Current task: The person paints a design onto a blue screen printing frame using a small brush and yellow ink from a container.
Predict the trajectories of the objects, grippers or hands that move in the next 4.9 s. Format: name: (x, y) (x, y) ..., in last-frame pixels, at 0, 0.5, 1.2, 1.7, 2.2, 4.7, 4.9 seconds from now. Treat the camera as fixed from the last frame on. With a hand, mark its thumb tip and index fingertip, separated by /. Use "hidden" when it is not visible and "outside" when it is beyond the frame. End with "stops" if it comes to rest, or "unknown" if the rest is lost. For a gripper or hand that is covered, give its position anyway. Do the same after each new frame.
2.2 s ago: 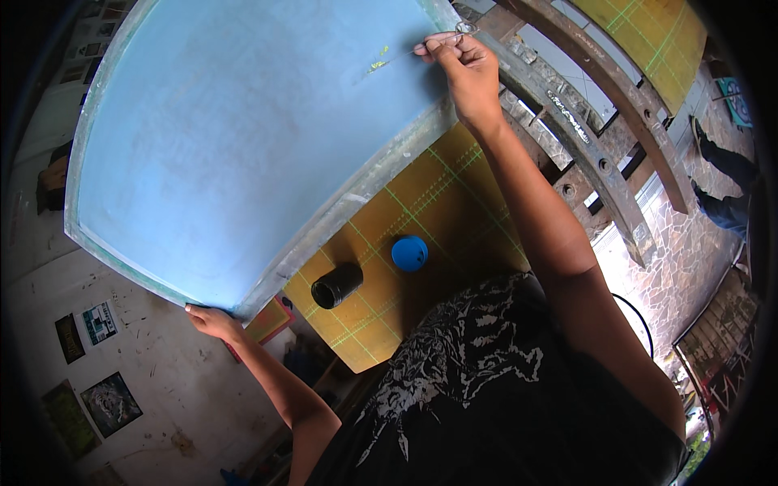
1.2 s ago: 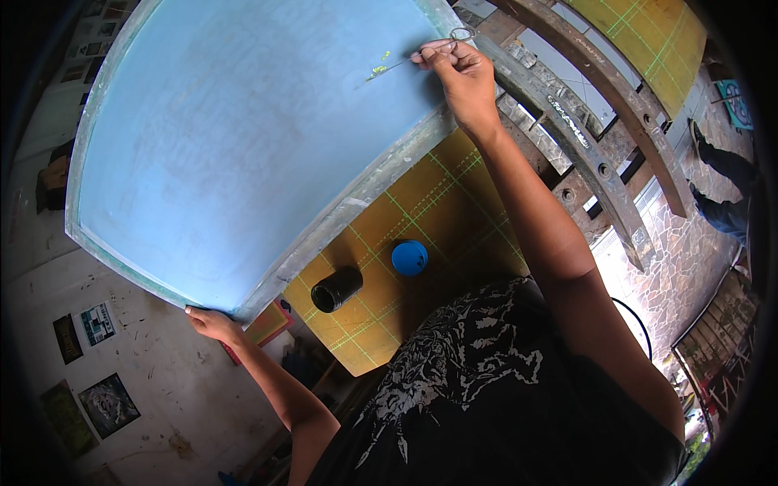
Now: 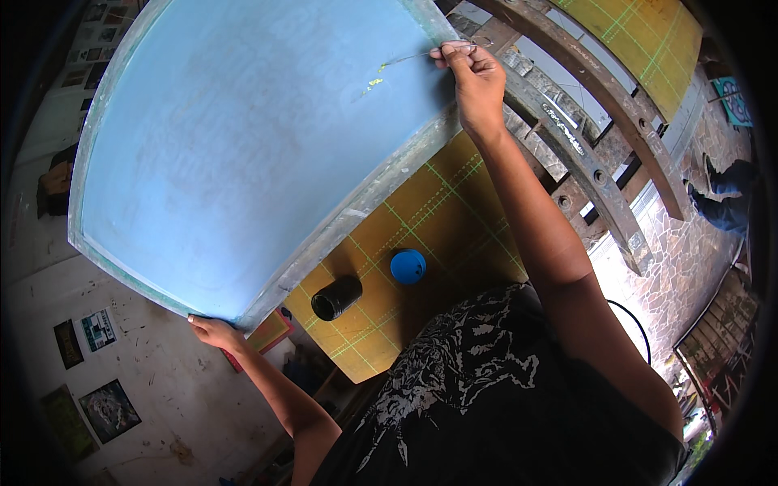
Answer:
thin metal tool with ring handle: (432, 53) (431, 54) (418, 66) (424, 62) (416, 68) stops
right hand: (447, 48)/(441, 48) (447, 48)/(441, 49) (429, 61)/(423, 61) (434, 58)/(427, 59) (424, 63)/(418, 63) stops

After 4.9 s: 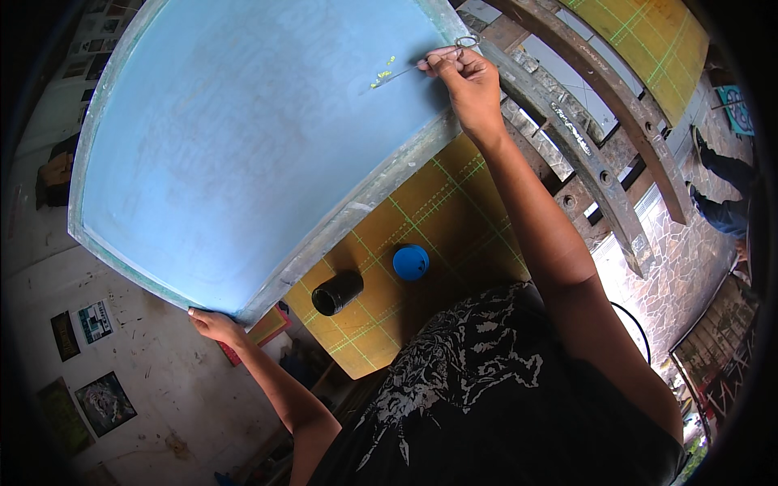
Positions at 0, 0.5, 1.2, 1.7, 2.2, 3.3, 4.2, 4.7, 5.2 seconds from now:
large blue screen printing frame: (253, 132) (254, 132) (255, 130) (255, 129) (255, 129) (256, 129) (258, 127) (268, 123) (307, 124)
thin metal tool with ring handle: (425, 63) (426, 63) (441, 49) (430, 61) (425, 64) (425, 63) (424, 61) (449, 49) (489, 88)
right hand: (433, 59)/(427, 59) (438, 56)/(432, 56) (458, 46)/(452, 44) (439, 57)/(432, 57) (434, 60)/(427, 60) (432, 59)/(426, 60) (432, 57)/(426, 57) (469, 46)/(461, 44) (503, 84)/(496, 82)

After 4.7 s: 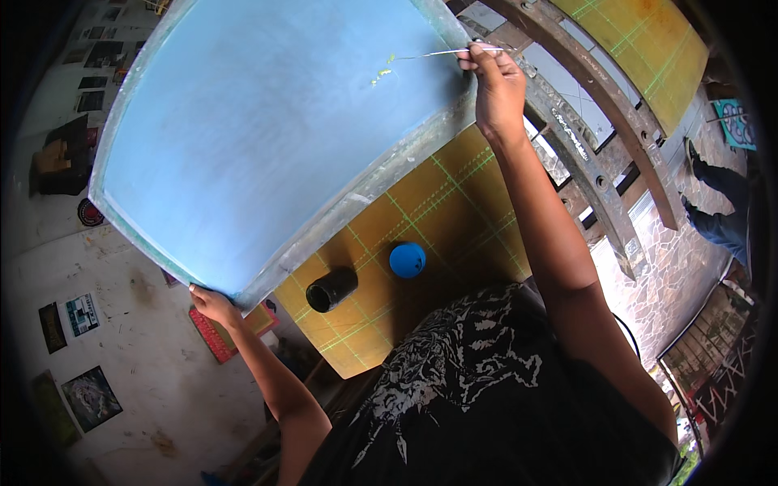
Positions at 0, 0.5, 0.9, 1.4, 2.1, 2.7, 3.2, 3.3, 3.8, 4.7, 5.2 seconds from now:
large blue screen printing frame: (265, 118) (302, 122) (314, 120) (324, 137) (299, 135) stops
thin metal tool with ring handle: (456, 51) (492, 92) (479, 87) (438, 61) (440, 157) (377, 272) (314, 325) (313, 332) (268, 358) (264, 331) (302, 274)
dark ink jar: (331, 289) (331, 289) (331, 289) (331, 289) (331, 289) (290, 299) (227, 323) (224, 322) (226, 316) (236, 310) (264, 287)
left hand: (191, 286)/(196, 280) (222, 264)/(231, 262) (235, 261)/(244, 261) (243, 259)/(252, 263) (319, 298)/(293, 287) (297, 308)/(262, 296) (229, 330)/(187, 321) (225, 329)/(182, 319) (229, 325)/(184, 312) (238, 319)/(193, 308) (288, 293)/(239, 280)
right hand: (476, 50)/(468, 48) (506, 89)/(500, 86) (494, 83)/(488, 82) (450, 55)/(445, 57) (459, 148)/(451, 145) (387, 269)/(383, 265) (315, 328)/(306, 329) (311, 335)/(305, 336) (277, 360)/(271, 359) (276, 339)/(265, 329) (309, 271)/(306, 270)

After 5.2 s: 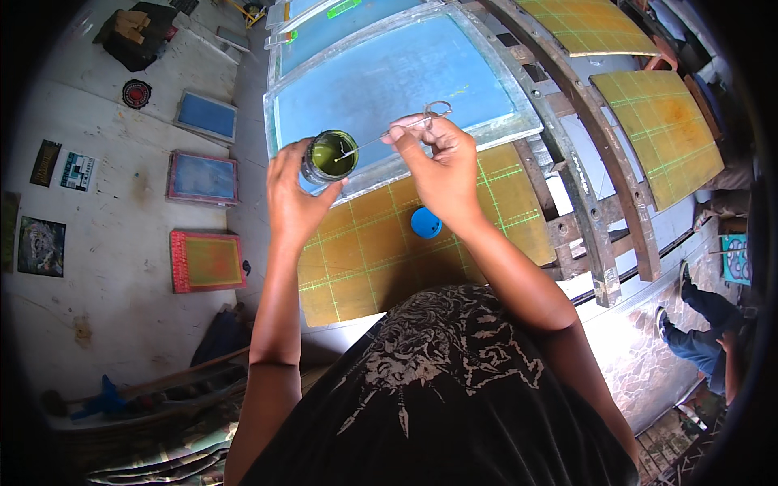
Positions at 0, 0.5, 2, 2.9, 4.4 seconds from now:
large blue screen printing frame: (383, 90) (383, 90) (379, 123) (370, 107) (369, 108)
thin metal tool with ring handle: (391, 134) (470, 149) (498, 92) (488, 94) (486, 97)
dark ink jar: (328, 159) (349, 214) (326, 240) stops
left hand: (339, 179)/(313, 142) (370, 230)/(351, 210) (257, 165)/(265, 174) (246, 169)/(254, 171) (245, 169)/(255, 171)
right hand: (399, 133)/(395, 133) (476, 148)/(472, 146) (507, 91)/(504, 90) (494, 95)/(491, 95) (491, 96)/(489, 96)

